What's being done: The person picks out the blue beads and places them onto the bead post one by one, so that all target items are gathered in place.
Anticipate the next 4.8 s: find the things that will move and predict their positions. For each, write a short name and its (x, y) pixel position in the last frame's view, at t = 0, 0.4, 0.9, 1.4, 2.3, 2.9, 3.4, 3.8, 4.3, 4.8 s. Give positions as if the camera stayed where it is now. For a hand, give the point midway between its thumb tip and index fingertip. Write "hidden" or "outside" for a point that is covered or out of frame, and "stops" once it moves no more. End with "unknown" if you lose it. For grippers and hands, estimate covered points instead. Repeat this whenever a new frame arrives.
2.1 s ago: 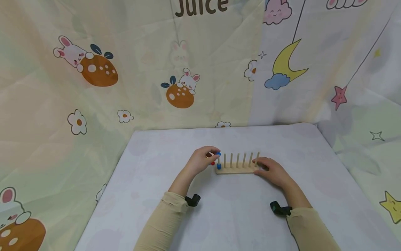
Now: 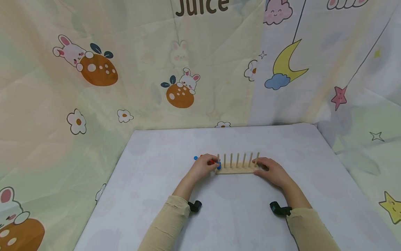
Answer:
blue bead: (195, 158) (195, 158) (195, 158) (195, 158) (195, 157) (195, 157) (195, 156) (196, 154) (202, 151) (210, 150)
left hand: (220, 164) (219, 163) (208, 159) (198, 157) (197, 158) (197, 158) (197, 157) (199, 156) (205, 152) (213, 150)

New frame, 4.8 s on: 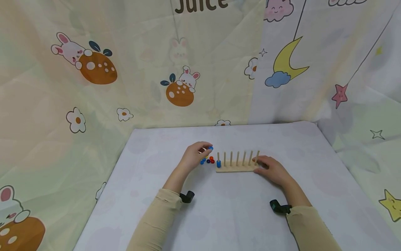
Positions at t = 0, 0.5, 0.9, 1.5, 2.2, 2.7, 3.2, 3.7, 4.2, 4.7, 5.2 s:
blue bead: (211, 149) (217, 150) (219, 152) (218, 156) (218, 160) stops
left hand: (214, 149) (219, 152) (221, 153) (221, 157) (221, 161) (221, 162) (214, 161) (203, 158) (199, 160) stops

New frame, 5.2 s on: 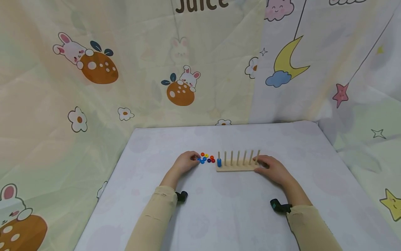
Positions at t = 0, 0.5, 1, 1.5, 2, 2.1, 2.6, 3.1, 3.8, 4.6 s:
blue bead: (199, 160) (198, 159) (198, 157) (201, 152) (208, 149) (210, 149) (217, 150) (219, 151) (219, 153) (219, 158)
left hand: (201, 161) (201, 160) (201, 158) (203, 154) (211, 150) (213, 150) (220, 152) (222, 152) (222, 154) (221, 158)

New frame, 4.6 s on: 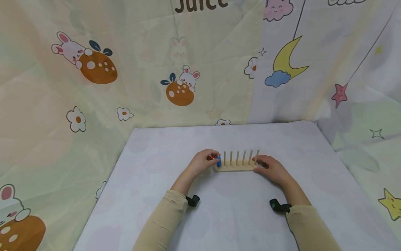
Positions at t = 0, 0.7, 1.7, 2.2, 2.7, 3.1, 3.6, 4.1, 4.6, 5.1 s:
blue bead: (202, 162) (202, 162) (202, 162) (201, 161) (201, 160) (201, 159) (202, 156) (207, 151) (213, 148) (218, 150)
left hand: (221, 158) (216, 159) (202, 161) (203, 162) (203, 161) (203, 161) (204, 158) (210, 152) (216, 150) (220, 151)

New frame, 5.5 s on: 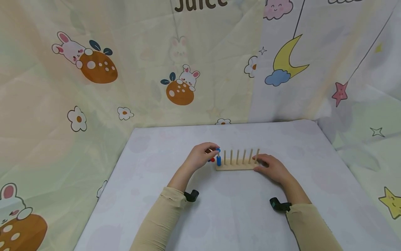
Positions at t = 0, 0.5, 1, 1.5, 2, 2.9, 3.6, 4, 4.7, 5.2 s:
left hand: (220, 151) (221, 154) (221, 156) (219, 157) (208, 157) (205, 158) stops

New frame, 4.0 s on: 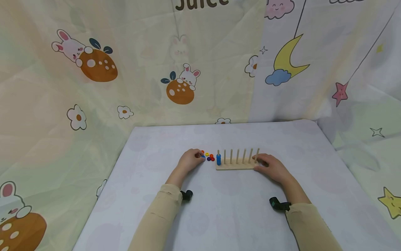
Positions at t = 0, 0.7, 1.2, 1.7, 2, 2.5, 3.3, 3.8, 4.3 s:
blue bead: (203, 157) (202, 156) (203, 154) (205, 149) (209, 147) (216, 147) (218, 151) (219, 152) (219, 155)
left hand: (205, 158) (204, 157) (205, 155) (208, 151) (212, 149) (219, 149) (221, 152) stops

